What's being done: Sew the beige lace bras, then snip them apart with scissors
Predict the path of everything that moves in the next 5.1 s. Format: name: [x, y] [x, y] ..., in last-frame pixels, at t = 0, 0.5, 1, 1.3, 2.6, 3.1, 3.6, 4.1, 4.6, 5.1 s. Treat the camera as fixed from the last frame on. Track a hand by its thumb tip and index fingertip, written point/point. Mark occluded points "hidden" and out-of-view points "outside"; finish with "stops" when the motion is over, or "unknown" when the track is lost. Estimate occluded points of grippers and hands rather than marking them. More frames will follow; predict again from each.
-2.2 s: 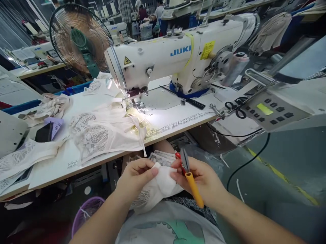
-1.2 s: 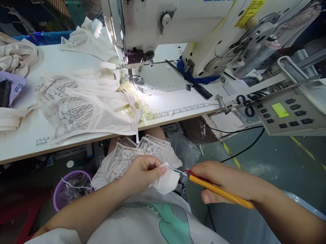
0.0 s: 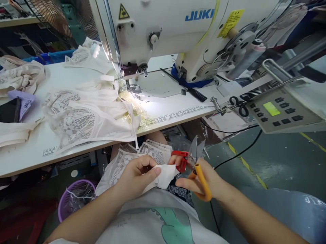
orange and red scissors: [196, 167] [195, 173] [181, 167] [179, 152] [123, 115] [158, 151] [187, 191] [169, 161] [157, 155] [161, 159]
beige lace bra: [152, 178] [149, 176] [148, 175] [147, 165] [107, 175] stops
beige lace bra: [92, 125] [92, 125] [92, 125] [92, 125] [93, 129] [120, 156] [151, 181] [137, 185] [135, 183] [140, 181]
beige lace bra: [74, 102] [74, 102] [74, 102] [74, 102] [74, 102] [87, 119] [95, 123] [100, 126] stops
left hand: [164, 169]/[158, 175] [161, 168]/[157, 168] [154, 167]/[152, 166] [140, 176]/[137, 161] [68, 117]/[64, 114] unknown
right hand: [178, 183]/[180, 170] [172, 174]/[172, 164] [161, 172]/[167, 174] [171, 151]/[169, 147] [129, 124]/[132, 118] [145, 161]/[151, 151] [165, 199]/[176, 191] [171, 177]/[181, 168] [159, 170]/[172, 157] [153, 168]/[157, 168]

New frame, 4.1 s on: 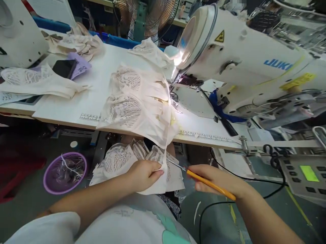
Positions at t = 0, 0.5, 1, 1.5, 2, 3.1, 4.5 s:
orange and red scissors: [190, 172] [181, 162] [182, 167] [186, 173] [167, 170] [187, 185] [186, 184]
beige lace bra: [150, 180] [147, 178] [158, 177] [165, 178] [167, 177] [161, 177] [167, 179]
left hand: [162, 172]/[153, 179] [156, 169]/[150, 177] [162, 171]/[162, 165] [164, 172]/[166, 177] [170, 184]/[172, 189] [161, 167]/[160, 169] [174, 174]/[166, 176]
right hand: [192, 188]/[197, 184] [183, 176]/[194, 170] [175, 171]/[173, 173] [174, 179]/[177, 176] [167, 182]/[169, 174] [174, 180]/[176, 183] [181, 193]/[180, 190]

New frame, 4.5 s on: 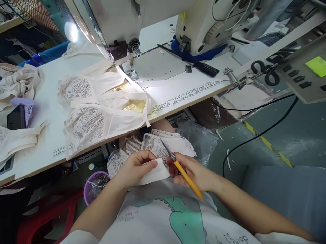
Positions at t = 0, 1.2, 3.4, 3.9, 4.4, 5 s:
orange and red scissors: [176, 163] [177, 170] hidden [152, 101] [193, 185] [164, 148]
beige lace bra: [153, 171] [153, 168] [119, 184] stops
beige lace bra: [99, 123] [99, 123] [99, 123] [96, 128] [140, 179] [145, 178]
beige lace bra: [87, 88] [87, 88] [87, 88] [76, 95] [101, 112] [100, 111]
left hand: [159, 161]/[155, 166] [158, 159]/[155, 163] [68, 139]/[72, 132] unknown
right hand: [169, 179]/[176, 170] [177, 188]/[189, 182] unknown

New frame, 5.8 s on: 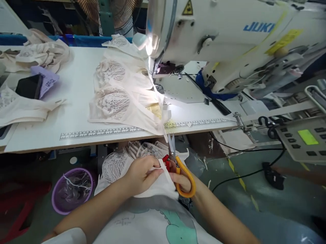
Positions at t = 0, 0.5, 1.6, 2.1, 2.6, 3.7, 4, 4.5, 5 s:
orange and red scissors: [183, 168] [185, 172] [190, 181] [190, 181] [192, 184] [200, 169] [194, 172] [197, 185] [200, 190]
beige lace bra: [155, 182] [162, 181] [163, 183] [165, 184] [164, 186] [169, 183] [165, 179] [173, 187] [174, 184]
left hand: [159, 169]/[158, 171] [164, 173]/[164, 175] [169, 169]/[162, 163] [165, 173]/[165, 173] [165, 174]/[162, 171] [180, 155]/[172, 161] [176, 161]/[168, 163] [187, 176]/[177, 179] [183, 173]/[178, 177]

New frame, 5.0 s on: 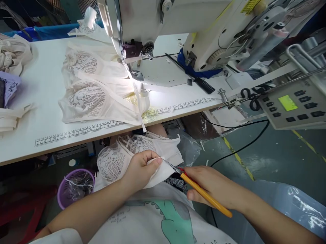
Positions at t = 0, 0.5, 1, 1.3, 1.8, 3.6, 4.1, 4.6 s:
orange and red scissors: [183, 174] [185, 174] [185, 174] [185, 174] [194, 174] [127, 92] [165, 201] [188, 189]
beige lace bra: [155, 173] [157, 174] [155, 174] [154, 173] [152, 172] [87, 183] stops
beige lace bra: [98, 100] [98, 100] [98, 100] [98, 100] [98, 100] [95, 110] [103, 191] [132, 192]
beige lace bra: [92, 64] [92, 64] [92, 64] [92, 64] [92, 64] [92, 64] [100, 114] [98, 122]
left hand: [164, 160]/[160, 165] [167, 161]/[161, 165] [166, 162]/[160, 165] [164, 162]/[159, 166] [161, 161]/[157, 164] [78, 96]/[77, 93] [39, 179]/[46, 196] [143, 173]/[144, 170]
right hand: [182, 195]/[193, 187] [186, 195]/[197, 188] [181, 186]/[197, 186] [180, 184]/[198, 184] [174, 180]/[173, 170] [132, 101]/[133, 99] [152, 219]/[161, 206] [168, 204]/[172, 199]

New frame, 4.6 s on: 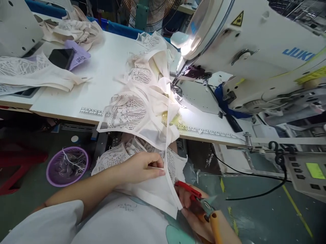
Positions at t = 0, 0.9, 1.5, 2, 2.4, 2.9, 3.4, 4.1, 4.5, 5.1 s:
orange and red scissors: [206, 207] [182, 167] [168, 173] [178, 173] [170, 169] [179, 171] [191, 186] [187, 182] [191, 183] [208, 179]
beige lace bra: [150, 186] [147, 178] [157, 183] [165, 186] [167, 179] [168, 180] [167, 180] [177, 181] [173, 179] [191, 178]
left hand: [166, 174]/[165, 172] [159, 168]/[158, 174] [159, 176]/[157, 179] [163, 175]/[163, 181] [174, 191]/[175, 195] [164, 172]/[166, 172] [159, 166]/[161, 162] [166, 170]/[180, 165] [174, 174]/[170, 177] [194, 171]/[184, 173]
right hand: [180, 212]/[186, 210] [183, 187]/[195, 178] [165, 179]/[173, 179] [169, 181]/[175, 180] [168, 180]/[173, 176] [171, 181]/[176, 178] [174, 182]/[177, 187] [173, 180]/[175, 183] [177, 184]/[177, 180] [201, 186]/[193, 183]

